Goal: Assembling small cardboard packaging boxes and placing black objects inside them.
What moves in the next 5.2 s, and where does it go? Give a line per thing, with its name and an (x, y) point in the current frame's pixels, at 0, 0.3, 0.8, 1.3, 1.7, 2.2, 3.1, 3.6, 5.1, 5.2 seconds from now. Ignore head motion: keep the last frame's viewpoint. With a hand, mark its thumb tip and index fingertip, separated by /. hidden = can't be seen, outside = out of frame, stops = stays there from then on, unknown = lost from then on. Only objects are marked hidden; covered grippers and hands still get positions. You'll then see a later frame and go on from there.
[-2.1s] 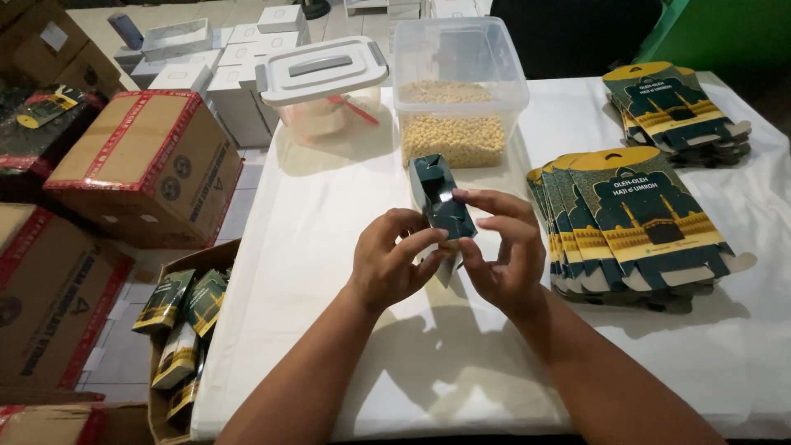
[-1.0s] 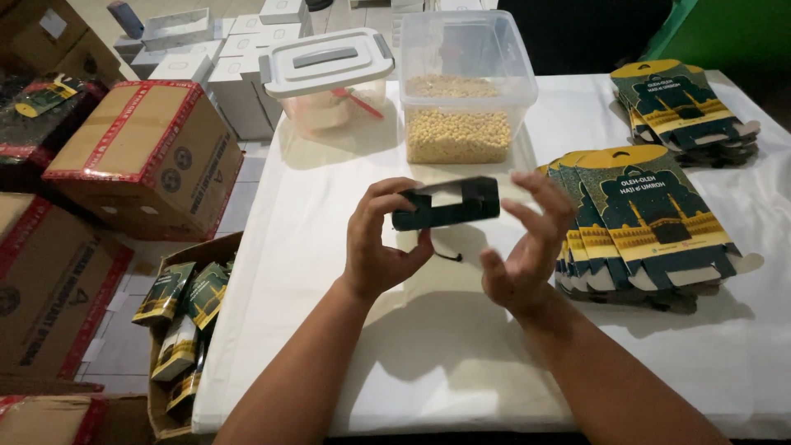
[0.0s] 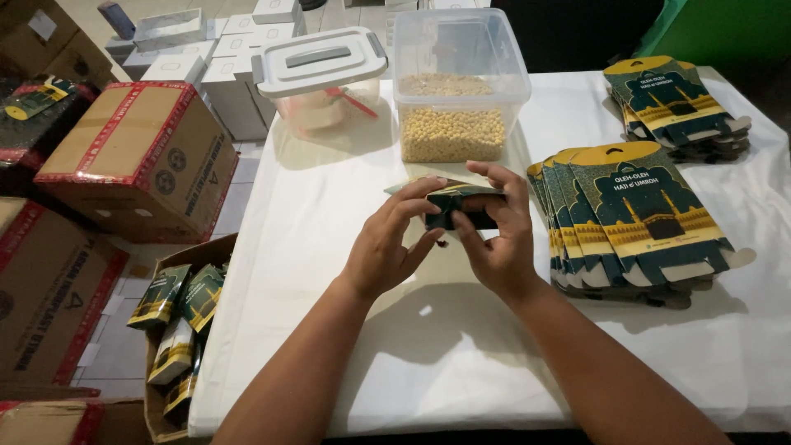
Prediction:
green and yellow cardboard gift box: (457, 205) (455, 205) (454, 204) (430, 207) (433, 204) (427, 205) (432, 195) (441, 222) (439, 191) (442, 191)
left hand: (445, 230)/(440, 210) (445, 230)/(439, 211) (446, 229)/(442, 215) (431, 224)/(433, 210) (434, 228)/(437, 215) (437, 224)/(426, 221) (422, 209)/(405, 176) (458, 283)/(422, 174) (449, 244)/(445, 187) (447, 246)/(448, 183)
right hand: (452, 216)/(461, 217) (452, 212)/(461, 216) (457, 211)/(463, 222) (453, 225)/(441, 202) (449, 217)/(446, 204) (435, 234)/(445, 197) (458, 214)/(475, 170) (458, 279)/(447, 210) (435, 253)/(474, 172) (430, 246)/(474, 168)

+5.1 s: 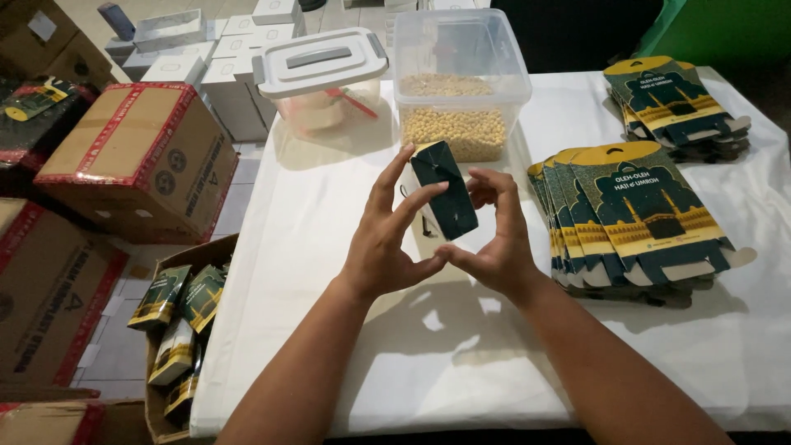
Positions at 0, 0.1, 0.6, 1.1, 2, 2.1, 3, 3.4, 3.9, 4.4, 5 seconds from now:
green and yellow cardboard gift box: (441, 192) (444, 192) (446, 210) (448, 216) (444, 211) (440, 196) (423, 203) (432, 205) (433, 220) (423, 215) (423, 215)
left hand: (451, 244)/(447, 188) (448, 246)/(450, 183) (447, 235)/(424, 188) (455, 264)/(431, 192) (435, 230)/(424, 189) (426, 214)/(402, 174) (456, 251)/(382, 153) (429, 229)/(401, 155) (452, 259)/(396, 156) (391, 202)/(392, 162) (386, 199)/(387, 182)
right hand: (437, 253)/(476, 172) (432, 247)/(476, 168) (459, 234)/(470, 176) (438, 261)/(475, 177) (441, 239)/(473, 188) (452, 217)/(498, 173) (475, 216)/(455, 174) (493, 202)/(486, 196) (467, 231)/(471, 225) (458, 218)/(460, 196) (458, 215)/(464, 177)

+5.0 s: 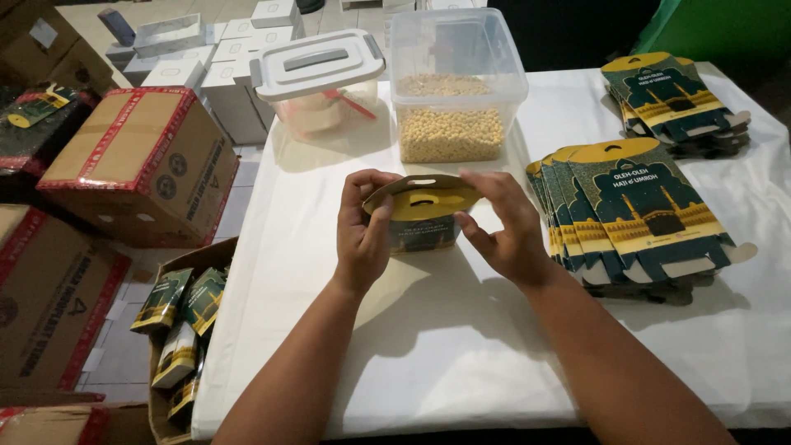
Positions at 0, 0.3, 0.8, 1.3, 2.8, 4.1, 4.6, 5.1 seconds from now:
green and yellow cardboard gift box: (649, 206) (649, 206) (649, 206) (649, 206) (649, 206) (640, 92) (425, 221) (433, 186)
left hand: (384, 199)/(385, 182) (422, 224)/(389, 214) (399, 198)/(394, 216) (392, 211)/(399, 167) (197, 227)/(182, 218) (439, 213)/(448, 216) (399, 206)/(403, 194) (421, 225)/(392, 164)
right hand: (456, 213)/(462, 175) (452, 222)/(462, 210) (415, 233)/(406, 198) (450, 221)/(474, 187) (425, 286)/(423, 259) (698, 126)/(698, 118) (477, 187)/(480, 160) (472, 204)/(462, 170)

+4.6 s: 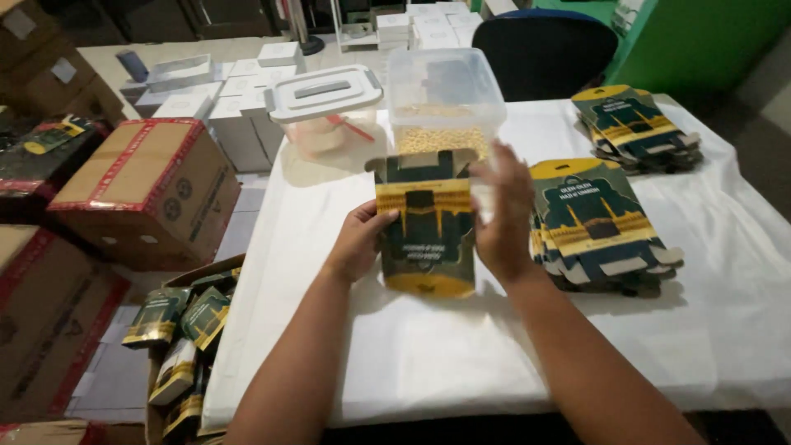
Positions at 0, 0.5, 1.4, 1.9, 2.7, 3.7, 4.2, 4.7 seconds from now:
green and yellow cardboard gift box: (425, 222) (432, 193) (439, 199) (439, 208) (435, 212) (436, 209) (428, 207) (461, 205)
left hand: (402, 211)/(405, 202) (422, 224)/(396, 173) (459, 243)/(411, 172) (424, 222)/(429, 210) (417, 222)/(442, 214) (431, 240)/(428, 232) (399, 218)/(375, 164) (458, 244)/(444, 203)
right hand: (470, 189)/(472, 167) (466, 206)/(457, 179) (459, 214)/(462, 183) (454, 222)/(446, 202) (452, 246)/(469, 220) (438, 243)/(452, 229) (447, 230)/(475, 216) (479, 199)/(478, 196)

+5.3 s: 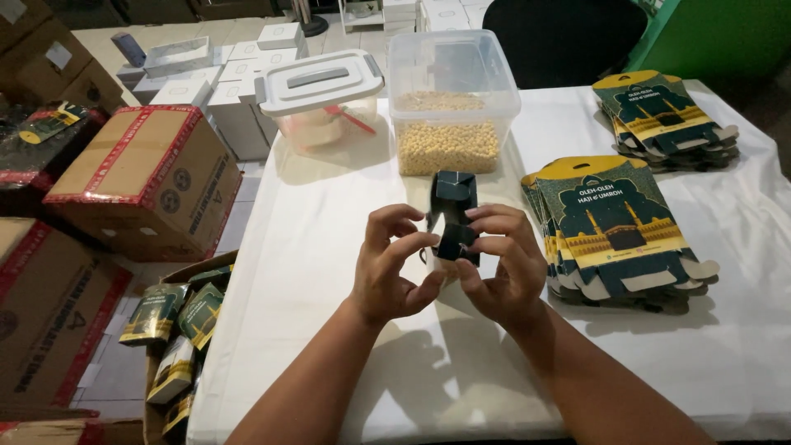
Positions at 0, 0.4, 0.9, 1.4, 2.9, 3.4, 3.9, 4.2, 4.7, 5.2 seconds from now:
green and yellow cardboard gift box: (452, 218) (439, 214) (438, 209) (438, 208) (455, 220) (429, 219) (428, 218) (425, 218) (434, 208) (433, 208)
left hand: (451, 265)/(438, 235) (444, 261)/(437, 241) (446, 257)/(433, 239) (431, 232)/(408, 205) (443, 239)/(440, 217) (435, 242)/(438, 223) (440, 248)/(437, 227) (436, 232)/(425, 227) (426, 226)/(404, 200) (418, 223)/(382, 184)
right hand: (455, 260)/(466, 248) (450, 254)/(452, 247) (450, 251)/(448, 236) (448, 278)/(453, 232) (458, 222)/(454, 212) (451, 236)/(446, 217) (446, 234)/(441, 219) (438, 245)/(447, 203) (462, 223)/(468, 193) (456, 230)/(478, 192)

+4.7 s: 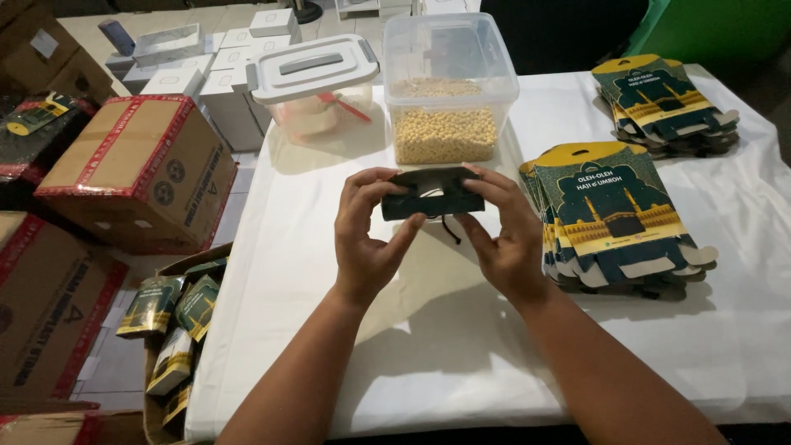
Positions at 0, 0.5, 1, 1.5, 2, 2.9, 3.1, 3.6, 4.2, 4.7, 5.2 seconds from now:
green and yellow cardboard gift box: (431, 197) (430, 197) (433, 204) (451, 229) (451, 227) (446, 212) (446, 212) (445, 200) (441, 221) (439, 222) (441, 163)
left hand: (423, 215)/(400, 189) (414, 212)/(377, 172) (433, 245)/(404, 188) (471, 280)/(449, 231) (463, 270)/(437, 229) (467, 258)/(437, 207) (468, 257)/(437, 207) (453, 254)/(440, 190) (446, 264)/(420, 192) (447, 259)/(420, 208) (369, 189)/(360, 163)
right hand: (459, 212)/(466, 181) (453, 219)/(476, 180) (428, 263)/(454, 215) (489, 278)/(470, 195) (450, 232)/(465, 178) (459, 230)/(469, 176) (461, 230)/(469, 177) (435, 252)/(475, 173) (439, 258)/(468, 181) (434, 249)/(464, 203) (460, 202)/(542, 145)

